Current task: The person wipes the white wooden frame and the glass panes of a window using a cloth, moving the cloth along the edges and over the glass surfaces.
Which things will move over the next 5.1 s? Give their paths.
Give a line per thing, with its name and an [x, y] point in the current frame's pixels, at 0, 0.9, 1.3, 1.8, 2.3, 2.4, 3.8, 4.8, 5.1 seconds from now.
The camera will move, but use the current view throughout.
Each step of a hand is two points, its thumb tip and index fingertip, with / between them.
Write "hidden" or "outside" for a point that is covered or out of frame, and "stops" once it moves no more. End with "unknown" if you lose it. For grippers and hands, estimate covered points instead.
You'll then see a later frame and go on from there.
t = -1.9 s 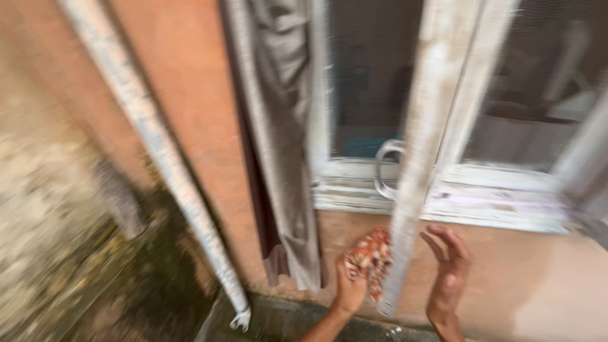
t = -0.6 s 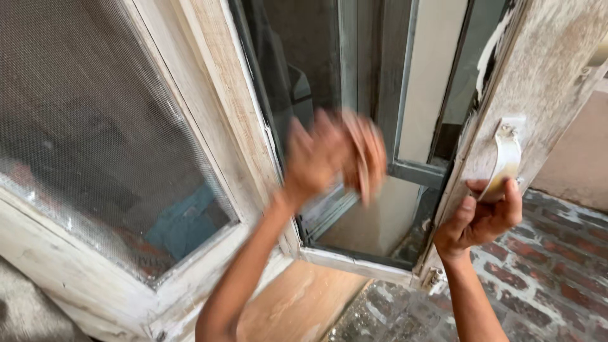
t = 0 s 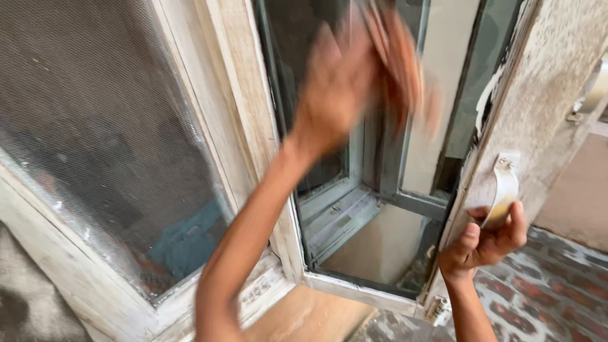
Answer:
orange and white patterned cloth: [394, 62] [422, 202] [346, 58] outside outside outside [312, 50] [369, 268] [347, 151]
white wooden glass window sash with handle: [380, 143] [375, 111] [379, 107] [381, 125] [381, 122] [381, 120] [386, 147] [372, 168] [383, 173]
left hand: [370, 91]/[377, 68] [403, 177]/[419, 171] [327, 120]/[337, 99] [316, 85]/[322, 53] [360, 22]/outside [417, 61]/[446, 29] [316, 104]/[329, 86] [380, 270]/[389, 267] [365, 186]/[369, 171]
right hand: [478, 225]/[517, 207] [477, 237]/[503, 208] [479, 230]/[507, 204] [476, 234]/[508, 204] [477, 235]/[504, 201] [474, 235]/[499, 198] [478, 238]/[505, 200] [494, 236]/[510, 193] [496, 239]/[515, 198]

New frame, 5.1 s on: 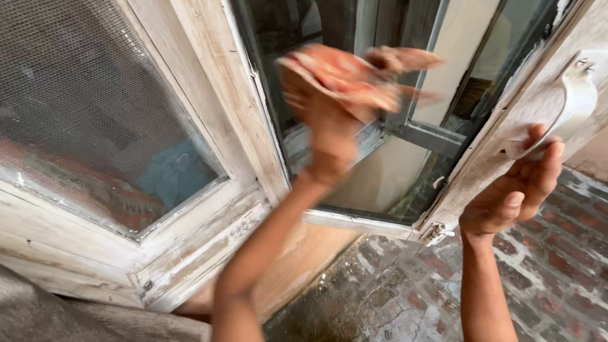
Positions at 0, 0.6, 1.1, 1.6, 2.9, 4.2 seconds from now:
orange and white patterned cloth: [342, 78] [485, 205] [403, 247] [349, 234] [253, 214] [198, 43]
white wooden glass window sash with handle: [385, 109] [362, 107] [376, 123] [375, 137] [360, 132] [372, 69]
left hand: [361, 125]/[368, 106] [449, 223]/[465, 220] [391, 257]/[400, 256] [354, 260]/[362, 248] [254, 228]/[246, 216] [200, 65]/[198, 47]
right hand: [515, 199]/[554, 149] [527, 221]/[507, 184] [465, 217]/[496, 194] [450, 214]/[480, 197] [343, 234]/[348, 216] [288, 240]/[290, 217]

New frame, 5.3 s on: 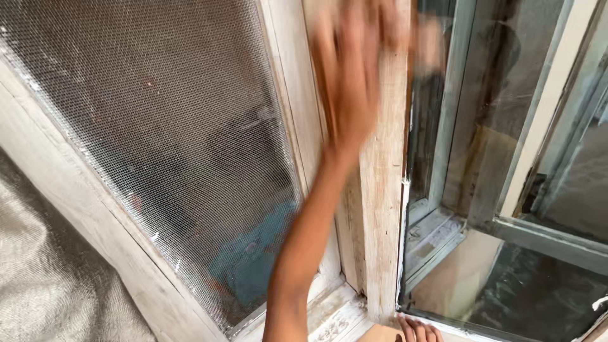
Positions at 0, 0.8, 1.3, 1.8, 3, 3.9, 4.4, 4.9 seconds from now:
orange and white patterned cloth: [391, 27] [416, 117] [381, 263] [378, 300] [358, 196] [361, 144] [360, 146] [298, 160]
white wooden glass window sash with handle: [503, 166] [508, 175] [497, 206] [486, 222] [497, 222] [486, 222] [469, 241] [411, 264]
left hand: [378, 86]/[370, 72] [385, 118]/[374, 94] [381, 248]/[377, 238] [373, 285]/[381, 296] [350, 183]/[343, 175] [335, 155]/[331, 145] [348, 188]/[346, 177] [301, 186]/[295, 169]
right hand: [394, 325]/[399, 307] outside/[409, 321] outside/[410, 321] outside/[411, 329] outside/[412, 325] outside/[410, 326] outside/[404, 329] [328, 243]/[320, 223]

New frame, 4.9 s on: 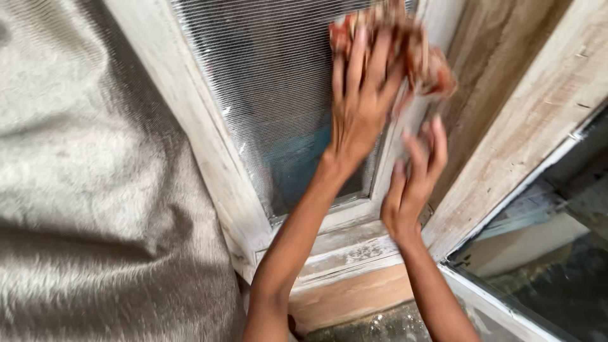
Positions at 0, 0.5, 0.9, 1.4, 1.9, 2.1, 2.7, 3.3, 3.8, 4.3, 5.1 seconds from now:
orange and white patterned cloth: [404, 52] [340, 3] [361, 118] [406, 100] outside [342, 96] [275, 47] [239, 60] [303, 199] [353, 193] [387, 197]
left hand: [392, 89]/[395, 64] [287, 33]/outside [345, 125]/[365, 111] [396, 81]/[423, 59] [368, 31]/[399, 1] [333, 110]/[352, 88] [275, 85]/[265, 57] [232, 85]/[229, 63] [315, 220]/[325, 204] [363, 209]/[369, 202] [397, 215]/[400, 201]
right hand: [399, 167]/[402, 142] [338, 218]/[337, 198] [341, 228]/[339, 204] [342, 229]/[342, 206] [344, 229]/[342, 206] [344, 229]/[343, 205] [346, 226]/[343, 204] [348, 224]/[342, 201] [364, 217]/[357, 193] [368, 208]/[365, 188] [409, 199]/[407, 181]

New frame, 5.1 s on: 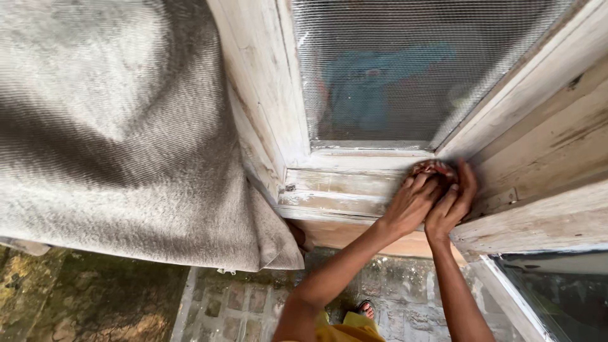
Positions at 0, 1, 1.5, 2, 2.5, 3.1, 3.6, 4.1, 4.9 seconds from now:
orange and white patterned cloth: [433, 173] [319, 151] outside outside outside outside outside outside [214, 36]
left hand: [435, 196]/[445, 182] [312, 180]/[319, 151] [284, 10]/outside outside outside unknown
right hand: [458, 185]/[466, 165] [369, 168]/[364, 146] [361, 175]/[363, 155] [354, 172]/[356, 155] [354, 163]/[356, 147] [355, 169]/[356, 150] [357, 172]/[359, 152] [356, 173]/[357, 152] [364, 177]/[365, 157]

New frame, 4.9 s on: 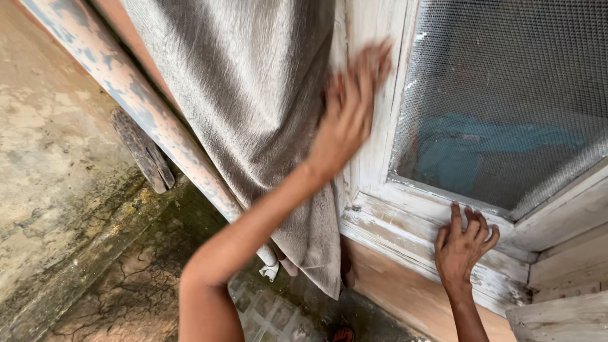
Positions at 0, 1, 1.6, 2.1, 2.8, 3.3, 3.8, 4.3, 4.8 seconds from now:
orange and white patterned cloth: [371, 68] [355, 99] [363, 156] [370, 222] [458, 253] [455, 245] [569, 281] outside outside
left hand: [344, 99]/[358, 79] [331, 141]/[337, 118] [347, 175]/[352, 164] [355, 244]/[367, 226] [441, 272]/[451, 259] [458, 257]/[474, 244] [527, 295]/[559, 278] outside outside
right hand: [448, 225]/[455, 206] [349, 144]/[344, 116] [356, 170]/[351, 152] [380, 236]/[371, 218] [473, 290]/[462, 262] [465, 303]/[460, 271] outside/[512, 328] [510, 321]/[549, 302] outside

